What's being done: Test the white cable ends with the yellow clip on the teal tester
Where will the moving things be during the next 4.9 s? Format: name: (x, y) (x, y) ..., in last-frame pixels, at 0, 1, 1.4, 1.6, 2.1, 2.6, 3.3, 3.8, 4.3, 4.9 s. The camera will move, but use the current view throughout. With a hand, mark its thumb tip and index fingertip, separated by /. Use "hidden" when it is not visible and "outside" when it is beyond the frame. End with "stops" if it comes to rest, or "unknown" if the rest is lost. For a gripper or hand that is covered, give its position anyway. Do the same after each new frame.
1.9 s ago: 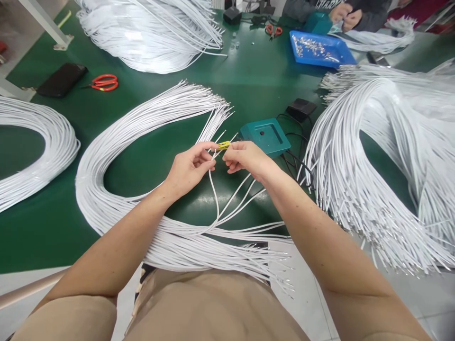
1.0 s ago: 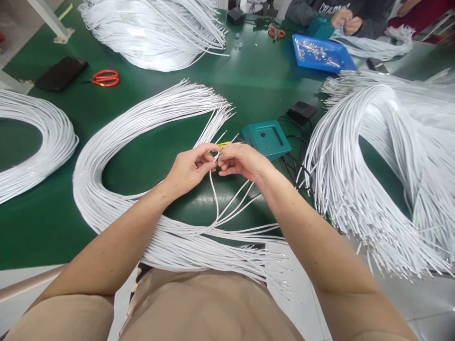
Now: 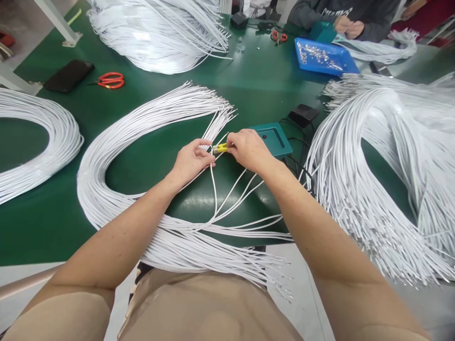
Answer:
single white cable: (215, 199) (215, 198) (219, 200) (231, 208) (267, 250) hidden hidden hidden hidden hidden
single white cable: hidden hidden hidden hidden hidden hidden (243, 214) (232, 204) (228, 201) (223, 199)
left hand: (215, 160)/(213, 147) (214, 162)/(211, 147) (218, 165)/(216, 154) (231, 177)/(228, 171) (276, 240)/(272, 232) (274, 261)/(270, 255) (257, 185)/(250, 172) (239, 171)/(232, 163) (233, 166)/(226, 156) (229, 163)/(231, 144)
right hand: (230, 147)/(229, 148) (242, 136)/(245, 123) (287, 153)/(279, 154) (297, 166)/(288, 170) (283, 173)/(276, 175) (282, 175)/(275, 177) (268, 162)/(263, 168) (238, 151)/(236, 155) (236, 151)/(234, 156) (230, 153)/(232, 157)

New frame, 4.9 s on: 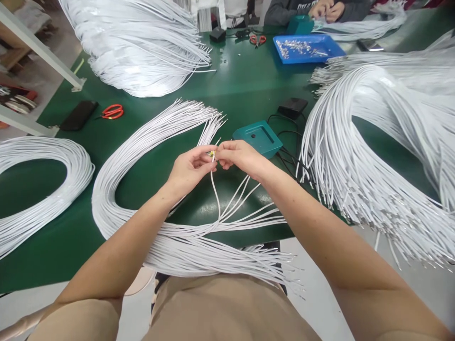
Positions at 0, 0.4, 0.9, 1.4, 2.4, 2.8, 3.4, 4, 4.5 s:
left hand: (218, 166)/(218, 149) (218, 161)/(215, 148) (215, 161)/(212, 150) (208, 164)/(207, 153) (205, 163)/(206, 154) (204, 161)/(207, 151) (204, 161)/(206, 151) (204, 164)/(205, 154) (207, 164)/(208, 155)
right hand: (217, 157)/(220, 160) (215, 150)/(216, 154) (225, 151)/(222, 147) (222, 153)/(222, 152) (213, 149)/(209, 150) (208, 151)/(206, 154) (209, 152)/(207, 154) (223, 153)/(219, 150) (222, 148)/(220, 146)

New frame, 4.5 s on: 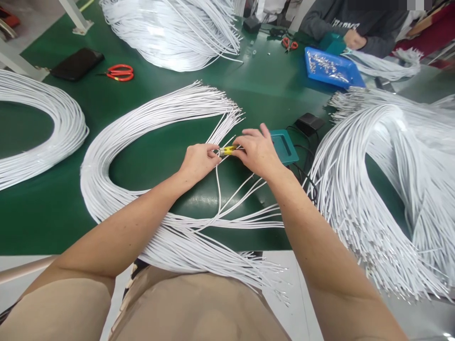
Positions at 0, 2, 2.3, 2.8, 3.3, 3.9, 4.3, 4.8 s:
bunch of white cables: (219, 134) (219, 134) (182, 169) (187, 168) (144, 135) (204, 167) (197, 162) (200, 162)
single white cable: hidden hidden hidden hidden hidden hidden (218, 207) (218, 220)
left hand: (219, 159)/(221, 150) (222, 197)/(217, 181) (189, 186)/(176, 158) (188, 181)/(185, 176) (190, 154)/(161, 157) (226, 165)/(224, 159) (216, 152)/(213, 152) (224, 166)/(211, 157)
right hand: (239, 147)/(236, 144) (190, 228)/(191, 225) (216, 230)/(228, 220) (227, 275)/(219, 276) (236, 184)/(231, 188) (231, 148)/(218, 149) (219, 157)/(220, 163) (220, 152)/(221, 156)

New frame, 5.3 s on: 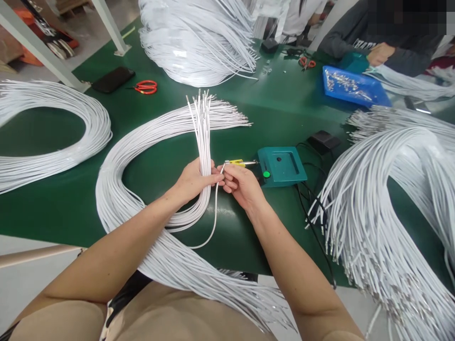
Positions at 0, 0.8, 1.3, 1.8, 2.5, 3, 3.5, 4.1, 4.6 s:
bunch of white cables: (205, 172) (208, 173) (209, 174) (209, 171) (214, 171) (205, 167) (210, 170) (213, 174) (217, 176)
single white cable: (213, 231) (218, 230) (215, 235) (216, 232) (217, 228) (215, 231) (231, 243) stops
single white cable: hidden hidden hidden hidden hidden hidden (211, 204) (218, 219) (221, 224)
left hand: (224, 178)/(213, 168) (227, 179)/(217, 170) (227, 177)/(226, 164) (228, 173)/(223, 159) (231, 173)/(226, 161) (224, 169)/(218, 152) (224, 170)/(222, 160) (232, 177)/(223, 170) (236, 182)/(228, 174)
right hand: (224, 165)/(224, 173) (231, 159)/(224, 169) (228, 168)/(227, 173) (246, 166)/(241, 167) (261, 153)/(264, 144) (205, 201)/(212, 198) (217, 184)/(222, 196) (229, 162)/(231, 167) (236, 156)/(231, 168)

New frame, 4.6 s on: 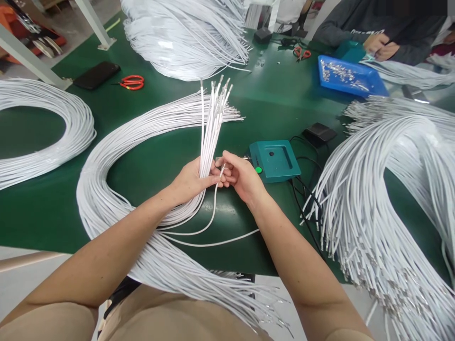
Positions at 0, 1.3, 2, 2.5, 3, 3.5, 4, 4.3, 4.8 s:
bunch of white cables: (204, 172) (200, 167) (201, 168) (202, 168) (197, 167) (207, 173) (193, 167) (199, 171) (201, 174)
single white cable: (209, 224) (206, 218) (202, 217) (203, 218) (206, 218) (215, 218) (221, 228) stops
single white cable: hidden hidden hidden hidden hidden (205, 204) (213, 225) (214, 227) (217, 227)
left hand: (225, 178)/(217, 170) (217, 169)/(216, 154) (217, 168)/(215, 154) (218, 169)/(215, 156) (215, 168)/(212, 151) (221, 175)/(222, 169) (214, 169)/(205, 159) (221, 178)/(209, 164) (222, 177)/(211, 167)
right hand: (223, 151)/(219, 164) (233, 157)/(228, 151) (236, 159)/(229, 158) (249, 149)/(255, 134) (230, 154)/(229, 145) (225, 152)/(226, 165) (218, 159)/(217, 162) (212, 162)/(216, 167) (220, 151)/(217, 167)

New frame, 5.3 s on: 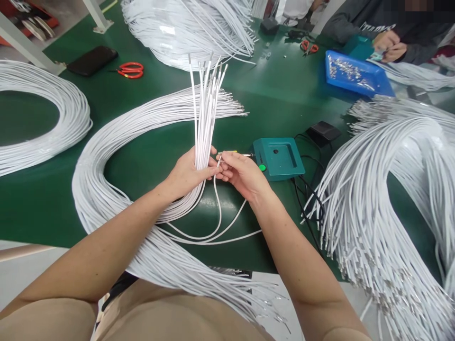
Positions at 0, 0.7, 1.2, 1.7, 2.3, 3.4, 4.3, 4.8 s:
left hand: (225, 170)/(216, 155) (219, 165)/(218, 148) (221, 164)/(217, 151) (219, 167)/(217, 154) (218, 162)/(215, 147) (218, 162)/(215, 151) (222, 173)/(213, 159) (221, 170)/(211, 157)
right hand: (223, 149)/(221, 160) (234, 152)/(230, 148) (242, 155)/(235, 160) (240, 154)/(236, 157) (247, 145)/(250, 134) (216, 167)/(215, 177) (223, 150)/(219, 162) (222, 151)/(219, 162)

